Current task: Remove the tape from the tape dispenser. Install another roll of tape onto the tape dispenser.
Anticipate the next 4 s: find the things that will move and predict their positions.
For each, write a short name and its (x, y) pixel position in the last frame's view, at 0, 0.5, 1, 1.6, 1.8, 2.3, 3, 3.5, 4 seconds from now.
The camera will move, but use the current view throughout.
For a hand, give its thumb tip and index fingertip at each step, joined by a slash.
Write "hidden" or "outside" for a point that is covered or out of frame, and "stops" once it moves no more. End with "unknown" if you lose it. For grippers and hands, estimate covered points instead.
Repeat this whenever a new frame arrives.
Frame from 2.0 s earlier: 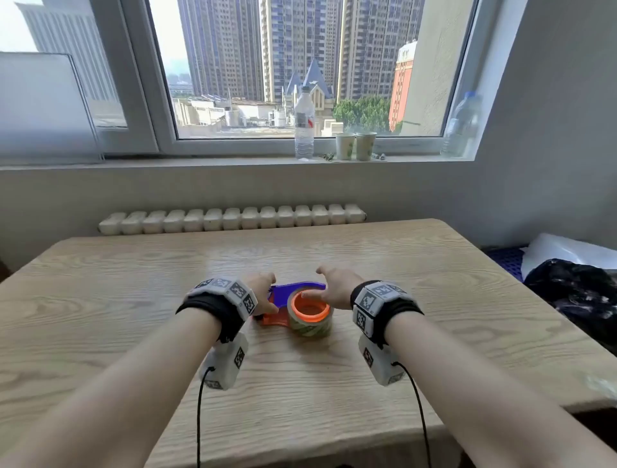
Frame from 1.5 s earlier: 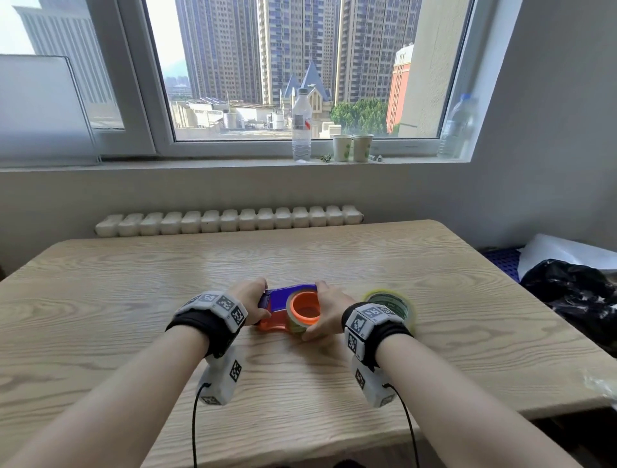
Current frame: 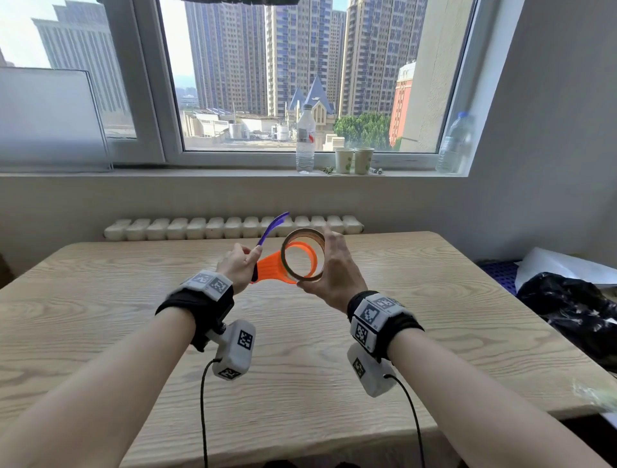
orange and blue tape dispenser: (278, 261) (254, 272) (273, 271) (285, 273) (282, 273) (287, 261) (281, 258) (279, 262) (287, 244)
clear tape roll with green print: (305, 255) (324, 315) (317, 332) stops
yellow tape roll: (386, 312) (386, 312) (386, 312) (383, 319) (380, 299) (328, 258) (307, 264) (304, 276) (305, 268)
left hand: (260, 244)/(250, 258) (233, 253)/(236, 260) (250, 251)/(253, 258) (267, 253)/(267, 259) (266, 252)/(266, 258) (270, 242)/(270, 243) (270, 243)/(282, 236) (276, 247)/(286, 243) (264, 221)/(257, 228)
right hand: (299, 282)/(323, 226) (316, 329)/(337, 296) (317, 354)/(331, 310) (362, 329)/(387, 295) (361, 306)/(389, 275) (312, 276)/(338, 226) (295, 294)/(315, 229) (311, 259)/(313, 229) (317, 248)/(322, 246)

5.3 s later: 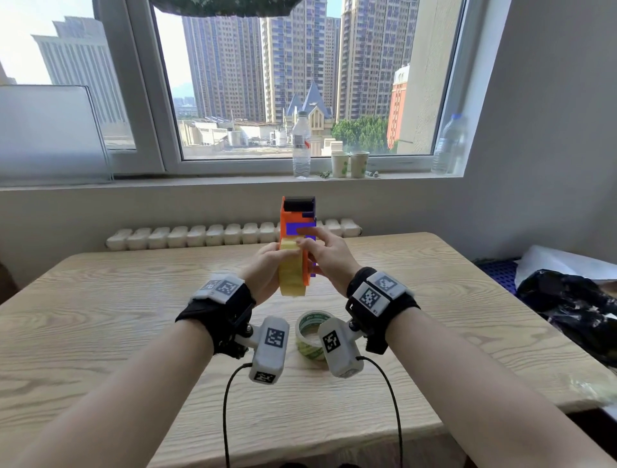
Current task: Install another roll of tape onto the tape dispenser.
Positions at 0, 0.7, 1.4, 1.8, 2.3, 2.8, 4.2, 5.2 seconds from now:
orange and blue tape dispenser: (300, 232) (301, 232) (302, 236) (299, 236) (296, 239) (294, 246) (288, 253) (271, 246)
yellow tape roll: (292, 267) (292, 268) (294, 273) (292, 274) (291, 279) (287, 284) (279, 292) (290, 271)
left hand: (302, 248)/(314, 247) (307, 253)/(316, 248) (307, 275)/(316, 255) (309, 262)/(313, 254) (308, 276)/(309, 264) (304, 289)/(304, 270) (287, 261)/(296, 272) (280, 261)/(292, 261)
right hand: (297, 238)/(295, 232) (301, 236)/(295, 236) (302, 240)/(297, 238) (303, 258)/(289, 239) (295, 252)/(294, 245) (305, 248)/(304, 252) (286, 268)/(290, 263) (280, 269)/(297, 257)

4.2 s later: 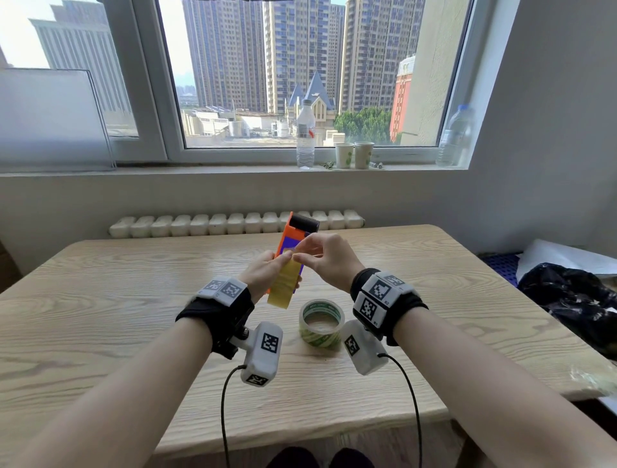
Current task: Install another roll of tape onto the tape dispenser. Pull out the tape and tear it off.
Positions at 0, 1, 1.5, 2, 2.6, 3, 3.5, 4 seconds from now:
orange and blue tape dispenser: (293, 241) (277, 234) (281, 236) (257, 228) (284, 239) (284, 226) (286, 222) (278, 211)
yellow tape roll: (284, 280) (295, 260) (301, 261) (306, 264) (288, 276) (288, 263) (294, 259) (290, 246)
left hand: (292, 249)/(300, 260) (285, 249)/(297, 249) (285, 252)/(284, 251) (257, 230)/(258, 234) (295, 268)/(293, 264) (293, 264)/(292, 249) (302, 261)/(301, 245) (300, 249)/(298, 236)
right hand: (292, 257)/(295, 251) (285, 257)/(302, 246) (292, 266)/(309, 248) (321, 266)/(321, 241) (308, 256)/(312, 242) (302, 250)/(303, 239) (305, 238)/(302, 229) (296, 257)/(308, 224)

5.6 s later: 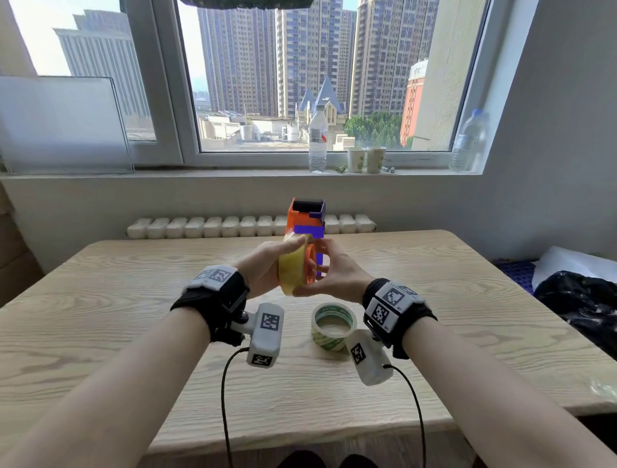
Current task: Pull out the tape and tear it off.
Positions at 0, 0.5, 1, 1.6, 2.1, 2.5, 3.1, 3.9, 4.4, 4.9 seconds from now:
orange and blue tape dispenser: (306, 230) (299, 226) (308, 233) (296, 239) (311, 256) (308, 265) (312, 268) (309, 265) (308, 274) (314, 277)
yellow tape roll: (296, 264) (292, 259) (299, 274) (292, 277) (299, 285) (284, 289) (292, 292) (288, 293) (282, 296) (288, 300)
left hand: (308, 243)/(319, 252) (311, 258)/(315, 249) (318, 273)/(325, 267) (307, 265)/(314, 270) (318, 281)/(318, 280) (313, 262)/(306, 285) (312, 271)/(310, 285) (320, 277)/(308, 280) (311, 268)/(296, 291) (309, 272)/(300, 290)
right hand: (295, 291)/(305, 243) (292, 267)/(301, 235) (300, 236)/(299, 237) (305, 239)/(306, 227) (311, 244)/(307, 243) (311, 238)/(309, 232) (323, 245)/(328, 210) (327, 232)/(341, 212) (331, 222)/(347, 202) (338, 231)/(358, 207)

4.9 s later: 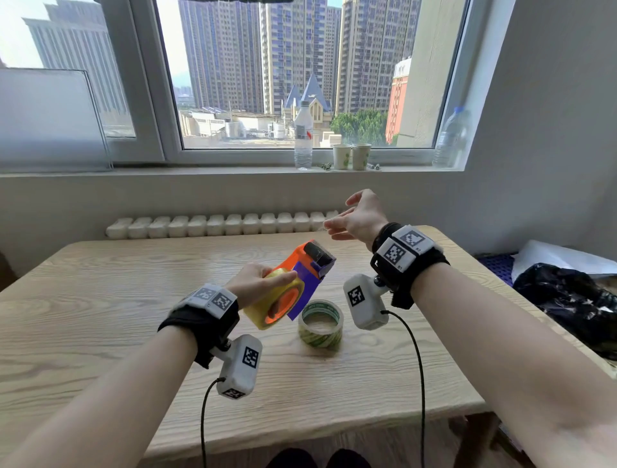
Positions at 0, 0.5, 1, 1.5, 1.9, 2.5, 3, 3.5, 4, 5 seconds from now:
left hand: (295, 270)/(287, 288) (299, 267)/(292, 285) (305, 277)/(296, 286) (296, 283)/(291, 288) (294, 286)/(287, 291) (299, 294)/(283, 302) (296, 292)/(285, 302) (305, 280)/(291, 295) (299, 290)/(290, 296) (291, 277)/(284, 288)
right hand: (323, 228)/(343, 203) (329, 233)/(354, 216) (331, 236)/(342, 231) (337, 248)/(335, 245) (337, 258)/(331, 256) (331, 251)/(349, 239) (323, 260)/(336, 241) (321, 251)/(333, 233) (336, 246)/(338, 247) (347, 248)/(344, 250)

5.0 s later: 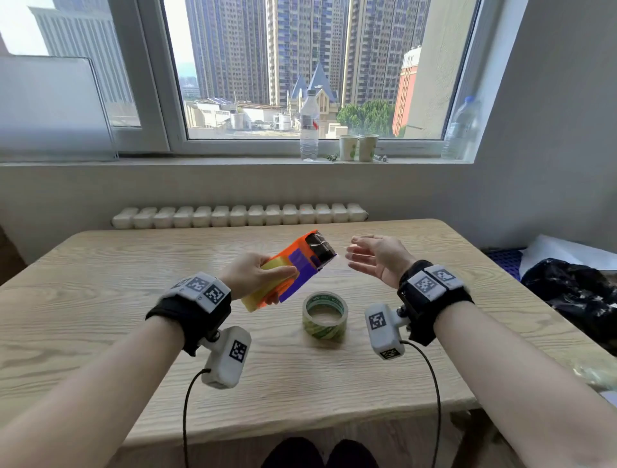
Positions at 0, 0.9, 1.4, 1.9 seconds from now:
orange and blue tape dispenser: (297, 264) (283, 273) stops
left hand: (295, 268)/(289, 279) (295, 290)/(271, 295) (296, 295)/(275, 292) (297, 299)/(276, 294)
right hand: (353, 240)/(350, 242) (330, 282)/(329, 270) (331, 293)/(332, 282) (328, 293)/(343, 280)

